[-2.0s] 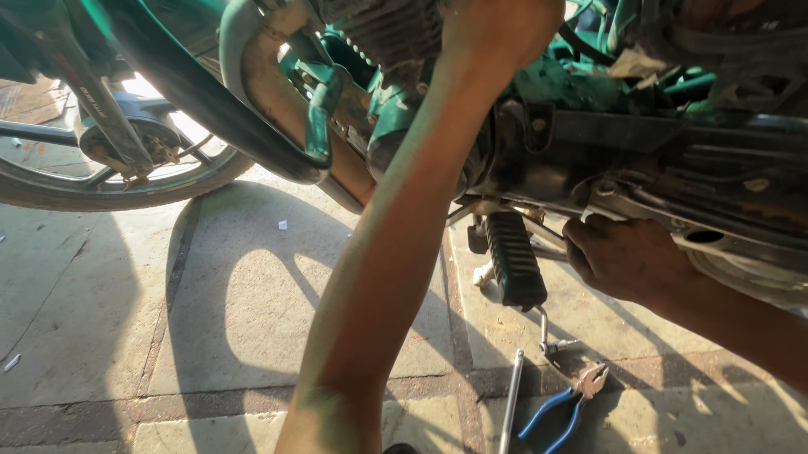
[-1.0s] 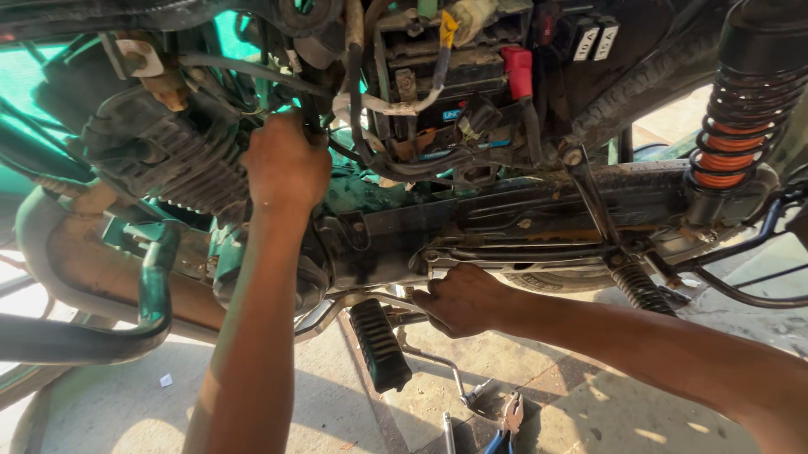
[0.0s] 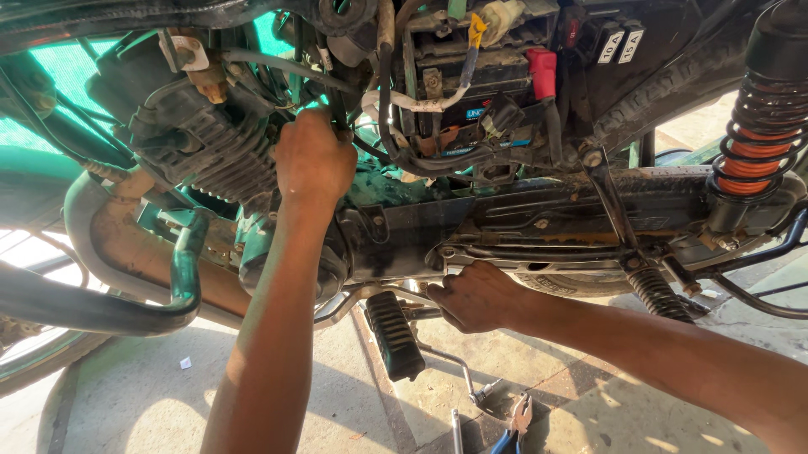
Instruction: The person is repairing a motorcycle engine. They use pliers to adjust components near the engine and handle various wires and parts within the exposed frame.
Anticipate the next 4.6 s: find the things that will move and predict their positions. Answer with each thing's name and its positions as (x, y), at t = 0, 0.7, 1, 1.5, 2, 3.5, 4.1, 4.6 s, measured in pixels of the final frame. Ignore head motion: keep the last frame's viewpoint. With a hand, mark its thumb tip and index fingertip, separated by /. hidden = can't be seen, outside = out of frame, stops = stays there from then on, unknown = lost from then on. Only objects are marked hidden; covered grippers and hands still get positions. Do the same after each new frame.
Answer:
left hand: (342, 139)/(337, 136) (343, 140)/(338, 135) (340, 139)/(336, 133) (342, 137)/(337, 132) (342, 170)/(331, 170) unknown
right hand: (445, 309)/(436, 291) (444, 306)/(436, 289) (443, 306)/(434, 287) (441, 307)/(432, 287) (442, 321)/(423, 302) outside outside outside

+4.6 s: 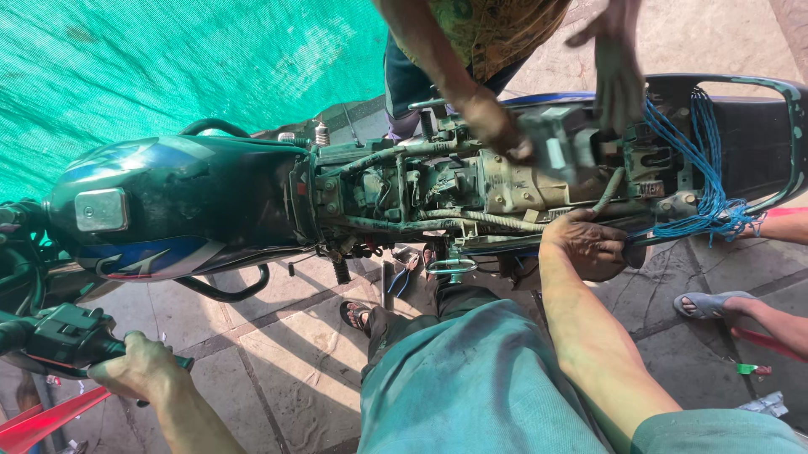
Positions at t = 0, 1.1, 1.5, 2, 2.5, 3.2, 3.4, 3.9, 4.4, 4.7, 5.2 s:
dusty black electronic control unit: (558, 144) (558, 144) (558, 163) (555, 153) (546, 150) (480, 227) (437, 278) (396, 298) (403, 291) (403, 294) (393, 310)
left hand: (141, 341)/(116, 343) (141, 326)/(124, 334) (142, 319)/(128, 329) (141, 319)/(118, 327) (150, 318)/(130, 331) (443, 304)/(373, 244) (416, 308)/(380, 265) (392, 354)/(346, 307) (386, 326)/(368, 323) (390, 337)/(361, 320) (386, 345)/(329, 284)
right hand: (590, 209)/(632, 239) (573, 196)/(631, 184) (548, 177)/(596, 138) (558, 160)/(574, 129) (552, 161)/(560, 137) (514, 218)/(485, 221) (478, 247)/(456, 247) (452, 277)/(441, 260) (459, 268)/(450, 251) (460, 264)/(446, 249) (441, 275)/(419, 267)

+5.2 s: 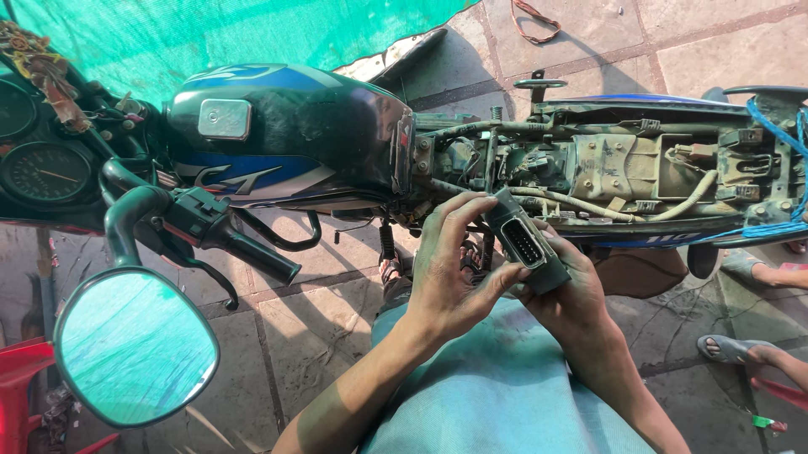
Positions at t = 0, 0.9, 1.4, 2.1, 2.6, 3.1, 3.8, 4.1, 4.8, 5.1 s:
dusty black electronic control unit: (524, 241) (678, 178) (538, 198) (553, 202) (548, 217) (541, 224) (554, 240) (597, 235) (600, 183) (612, 166)
left hand: (521, 268)/(485, 196) (433, 124)/(503, 114) (482, 111)/(556, 132) (527, 252)/(507, 150) (520, 276)/(497, 159) (557, 265)/(538, 188) (465, 209)/(448, 178) (529, 203)/(519, 176) (512, 203)/(514, 170) (513, 211)/(511, 177)
right hand: (548, 231)/(526, 221) (623, 210)/(712, 171) (539, 216)/(582, 158) (582, 218)/(590, 169) (577, 233)/(570, 178) (582, 234)/(550, 223) (574, 247)/(567, 236) (611, 249)/(611, 233) (614, 199)/(651, 182) (547, 214)/(554, 170)

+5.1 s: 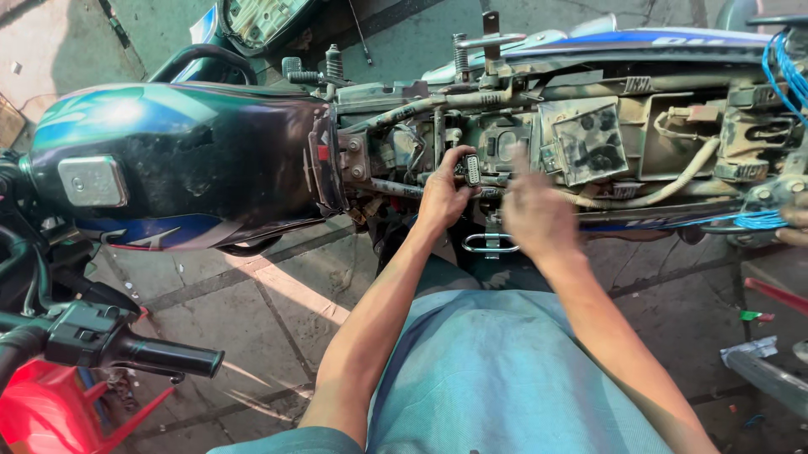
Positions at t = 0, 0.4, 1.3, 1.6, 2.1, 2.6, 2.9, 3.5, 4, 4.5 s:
multi-pin wiring harness connector: (471, 168) (480, 166) (472, 161) (466, 164) (465, 160) (467, 171) (479, 168) (488, 179) stops
left hand: (478, 189)/(472, 151) (472, 186)/(479, 148) (482, 152)/(480, 149) (482, 163)/(485, 149) (477, 155)/(475, 149) (446, 140)/(468, 139) (480, 163)/(481, 141) (497, 191)/(490, 176) (495, 192)/(485, 180) (488, 175)/(492, 185)
right hand: (514, 196)/(519, 144) (495, 228)/(483, 186) (515, 204)/(508, 181) (519, 203)/(511, 178) (516, 202)/(509, 177) (481, 189)/(476, 162) (475, 184)/(475, 156) (498, 187)/(491, 167) (495, 188)/(495, 175) (490, 188)/(491, 172)

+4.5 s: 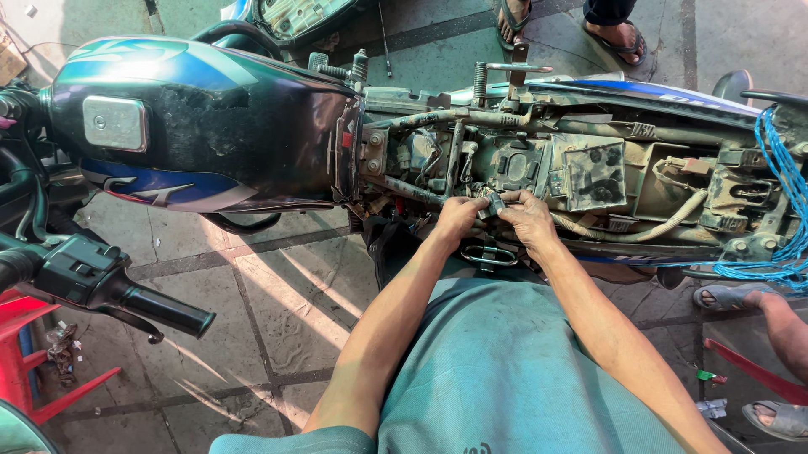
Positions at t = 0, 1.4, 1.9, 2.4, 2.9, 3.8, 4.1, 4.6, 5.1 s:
multi-pin wiring harness connector: (491, 203) (488, 190) (497, 204) (490, 191) (495, 182) (484, 181) (483, 179) (497, 197) (496, 196)
left hand: (492, 194)/(493, 205) (482, 203)/(485, 173) (491, 208)/(491, 182) (478, 199)/(489, 173) (480, 189)/(486, 167) (494, 194)/(489, 160) (495, 183)/(492, 161) (479, 198)/(474, 160) (482, 182)/(488, 175)
right hand: (493, 206)/(496, 192) (571, 187)/(610, 155) unknown

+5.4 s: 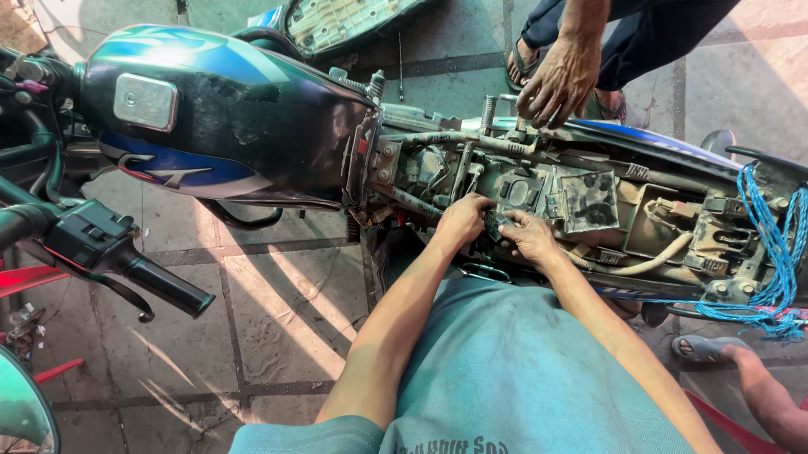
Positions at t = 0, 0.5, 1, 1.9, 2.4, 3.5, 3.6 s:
multi-pin wiring harness connector: (497, 223) (500, 211) (504, 213) (500, 213) (499, 210) (489, 203) (489, 203)
left hand: (485, 211)/(496, 203) (491, 208)/(494, 203) (490, 207)/(491, 202) (493, 231)/(497, 187) (502, 224)/(489, 207) (484, 216)/(482, 190) (484, 214)/(482, 190)
right hand: (495, 225)/(495, 210) (501, 217)/(508, 197) (504, 222)/(519, 207) (507, 232)/(513, 202) (502, 227)/(505, 199) stops

